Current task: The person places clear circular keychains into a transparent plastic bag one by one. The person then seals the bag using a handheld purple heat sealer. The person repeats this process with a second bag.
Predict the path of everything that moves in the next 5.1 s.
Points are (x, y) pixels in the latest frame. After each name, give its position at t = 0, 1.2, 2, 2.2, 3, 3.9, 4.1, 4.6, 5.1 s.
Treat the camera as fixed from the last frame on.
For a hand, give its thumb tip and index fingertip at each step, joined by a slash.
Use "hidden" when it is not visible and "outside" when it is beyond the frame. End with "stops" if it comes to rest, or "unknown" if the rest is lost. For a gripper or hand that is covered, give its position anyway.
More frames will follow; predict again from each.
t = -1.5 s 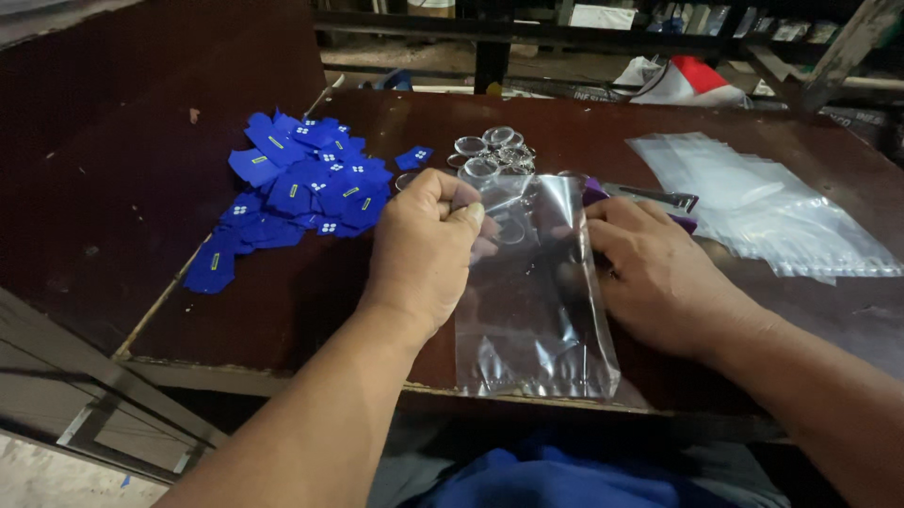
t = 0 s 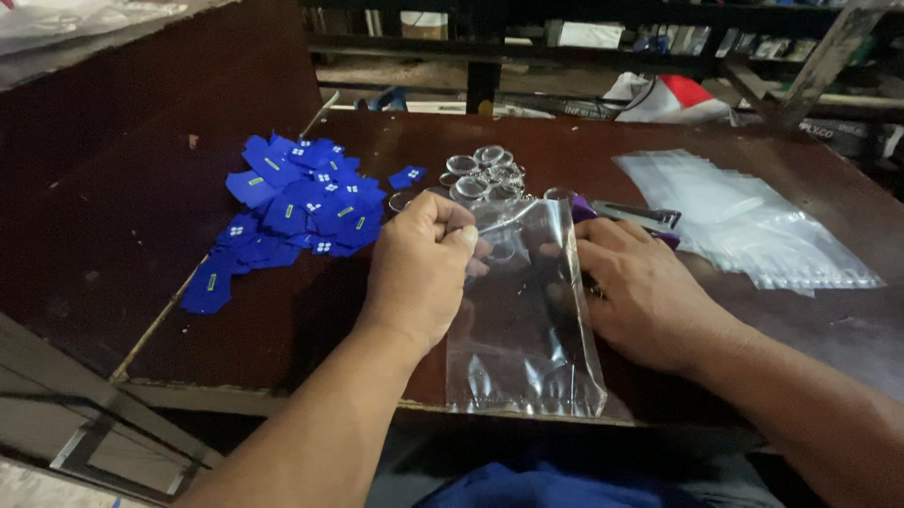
transparent plastic bag: (523, 308) (520, 318) (516, 322) (515, 321) (518, 318) (511, 325) (511, 322) (523, 275) (532, 289)
clear round keychain with metal ring: hidden hidden hidden (597, 284) (595, 281) (612, 257) (618, 255) (613, 236) (625, 230)
left hand: (467, 231)/(474, 230) (474, 232)/(478, 235) (473, 233)/(476, 230) (472, 235)/(477, 233) (468, 235)/(473, 228) (470, 240)/(475, 235) (469, 241)/(474, 230) (470, 222)/(480, 209) (479, 221)/(484, 218)
right hand: (555, 294)/(542, 253) (556, 293)/(544, 257) (581, 280)/(566, 237) (592, 265)/(574, 221) (574, 256)/(562, 229) (606, 245)/(608, 231) (617, 243)/(606, 231) (615, 238)/(604, 228) (624, 234)/(609, 232)

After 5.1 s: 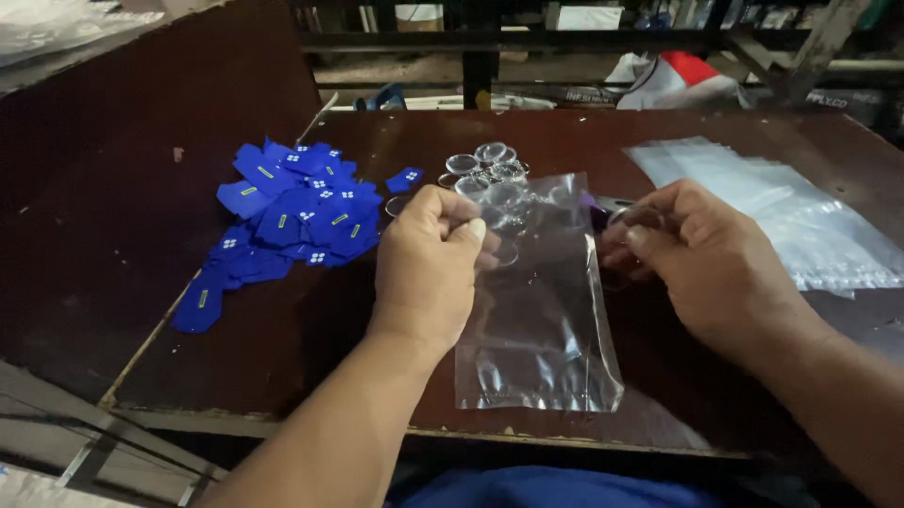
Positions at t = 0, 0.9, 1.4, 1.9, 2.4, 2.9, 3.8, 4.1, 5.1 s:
transparent plastic bag: (535, 296) (535, 304) (533, 315) (534, 315) (536, 313) (534, 309) (540, 323) (538, 321) (527, 329)
clear round keychain with metal ring: (636, 230) (627, 234) (623, 234) (628, 231) (624, 223) (615, 225) (633, 221) (633, 217) (626, 223)
left hand: (476, 226)/(481, 222) (487, 239)/(494, 225) (489, 244)/(496, 233) (488, 240)/(495, 239) (484, 238)/(490, 232) (478, 237)/(487, 230) (496, 247)/(506, 234) (493, 244)/(505, 229) (490, 250)/(499, 235)
right hand: (634, 234)/(618, 233) (628, 240)/(613, 221) (623, 245)/(611, 226) (625, 244)/(611, 224) (624, 232)/(605, 217) (614, 240)/(597, 217) (629, 234)/(615, 215) (631, 233)/(621, 210) (627, 231)/(607, 208)

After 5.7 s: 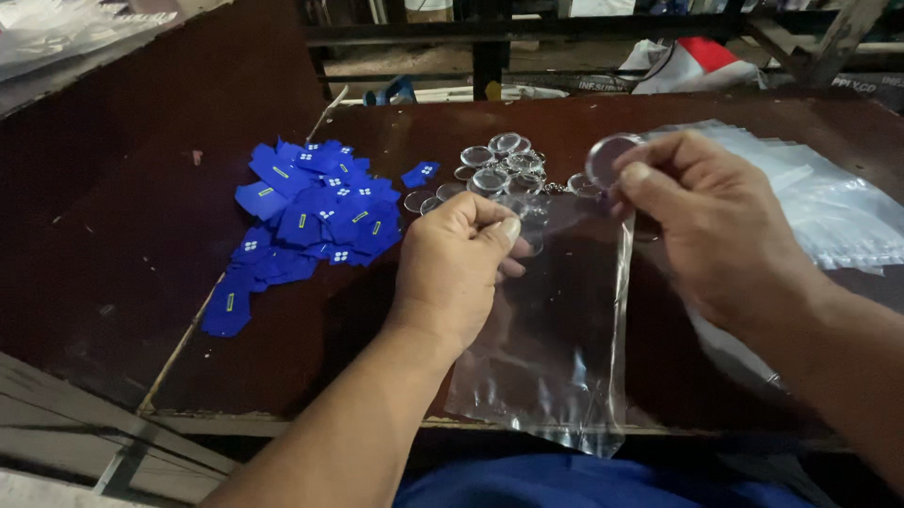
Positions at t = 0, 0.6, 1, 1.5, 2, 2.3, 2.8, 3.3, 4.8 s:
transparent plastic bag: (548, 322) (546, 317) (529, 312) (536, 297) (537, 306) (539, 306) (536, 311) (537, 320) (556, 323)
clear round keychain with metal ring: (614, 164) (567, 203) (574, 181) (595, 166) (560, 185) (549, 211) (580, 166) (574, 190) (589, 197)
left hand: (513, 225)/(516, 234) (509, 219)/(511, 234) (501, 216)/(504, 215) (482, 212)/(492, 215) (499, 210)/(496, 226) (498, 210)/(499, 224) (503, 217)/(500, 239) (509, 220)/(511, 245) (527, 225)/(526, 242)
right hand: (628, 175)/(618, 175) (578, 196)/(572, 212) (589, 179)/(578, 204) (609, 161)/(596, 170) (571, 175)/(566, 190) (553, 200)/(552, 222) (592, 156)/(580, 175) (583, 181)/(576, 199) (600, 186)/(592, 206)

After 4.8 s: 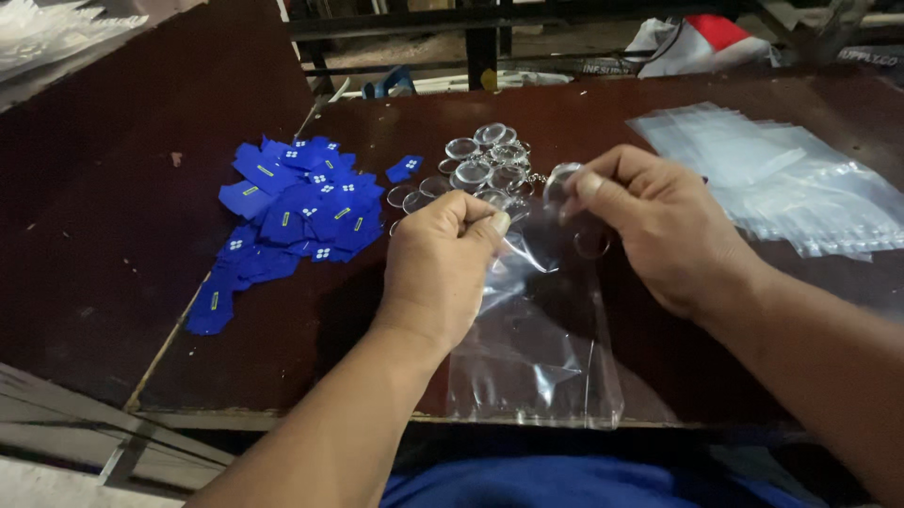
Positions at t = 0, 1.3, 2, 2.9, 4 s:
transparent plastic bag: (534, 317) (525, 294) (521, 302) (526, 291) (525, 267)
clear round keychain with metal ring: (565, 190) (549, 204) (546, 221) (546, 209) (546, 182)
left hand: (504, 220)/(503, 237) (493, 207)/(500, 211) (497, 225)/(506, 210) (484, 209)/(493, 200) (478, 187)/(497, 174)
right hand: (576, 179)/(568, 199) (555, 194)/(551, 201) (552, 214)/(537, 195) (560, 206)/(546, 187) (550, 180)/(543, 143)

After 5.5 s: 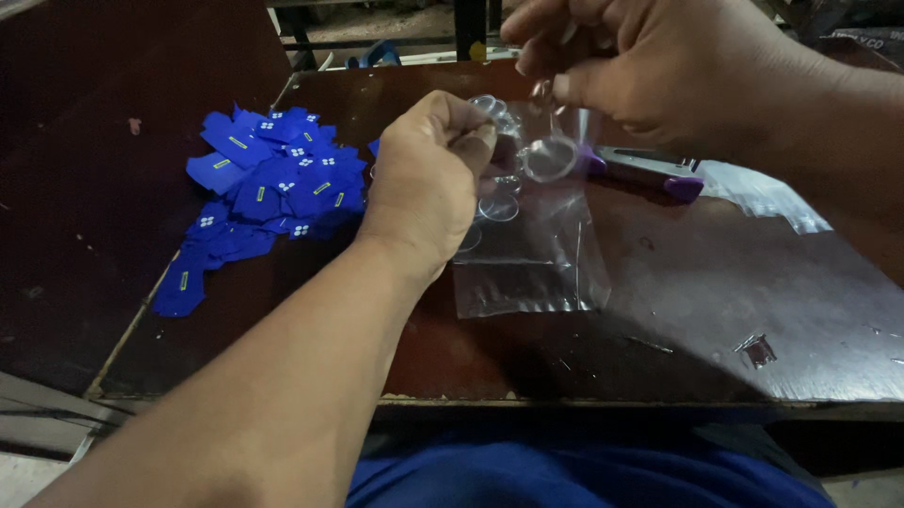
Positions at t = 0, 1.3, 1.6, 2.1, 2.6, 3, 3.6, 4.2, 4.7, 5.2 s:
transparent plastic bag: (530, 219) (524, 197) (535, 219) (531, 218) (513, 196) (508, 188) (477, 160) (520, 185) (574, 182) (567, 193)
clear round keychain with metal ring: (548, 152) (543, 172) (553, 171) (552, 178) (549, 170) (536, 201) (521, 225) (537, 254) (575, 243) (576, 244)
left hand: (494, 131)/(495, 130) (491, 121)/(494, 122) (485, 127)/(493, 127) (486, 127)/(492, 128) (479, 101)/(489, 108) (468, 95)/(474, 105) (484, 173)/(479, 176) (439, 136)/(427, 129) (388, 208)/(383, 191) (414, 236)/(411, 215)
right hand: (554, 87)/(509, 41) (545, 120)/(525, 118) (550, 106)/(545, 92) (546, 105)/(543, 84) (547, 81)/(550, 71) (556, 84)/(546, 86) (568, 96)/(549, 130) (569, 183)/(564, 180) (614, 178)/(618, 160) (611, 181)/(599, 166)

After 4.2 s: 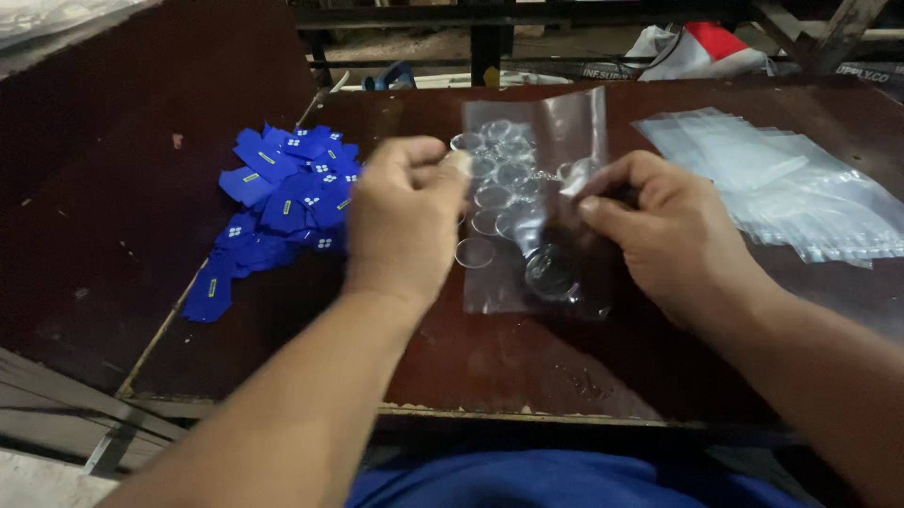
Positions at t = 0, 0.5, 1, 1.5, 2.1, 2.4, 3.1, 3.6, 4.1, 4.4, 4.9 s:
transparent plastic bag: (537, 206) (589, 204) (581, 214) (581, 215) (582, 215) (581, 216) (556, 252) (537, 268) (513, 238) stops
clear round keychain with metal ring: (551, 272) (589, 263) (589, 264) (589, 265) (587, 266) (588, 268) (575, 303) (575, 297) hidden hidden hidden
clear round plastic disc: hidden (438, 245) (438, 245) (428, 250) (424, 251) (420, 245) (440, 301) (458, 352) stops
left hand: (462, 158)/(449, 150) (410, 224)/(406, 207) (433, 251)/(430, 231) (435, 256)/(427, 247) (441, 260)/(422, 241) (444, 254)/(413, 233) (513, 198)/(498, 233) (484, 206)/(487, 221) (472, 212)/(485, 212) (473, 208)/(486, 208) (468, 208)/(482, 205)
right hand: (584, 206)/(579, 203) (627, 203)/(632, 186) (624, 205)/(612, 191) (618, 205)/(611, 192) (618, 211)/(609, 196) (616, 211)/(608, 202) (588, 225)/(562, 206) (575, 231)/(563, 203) (503, 352)/(486, 315) (489, 324)/(521, 303) (477, 335)/(465, 322)

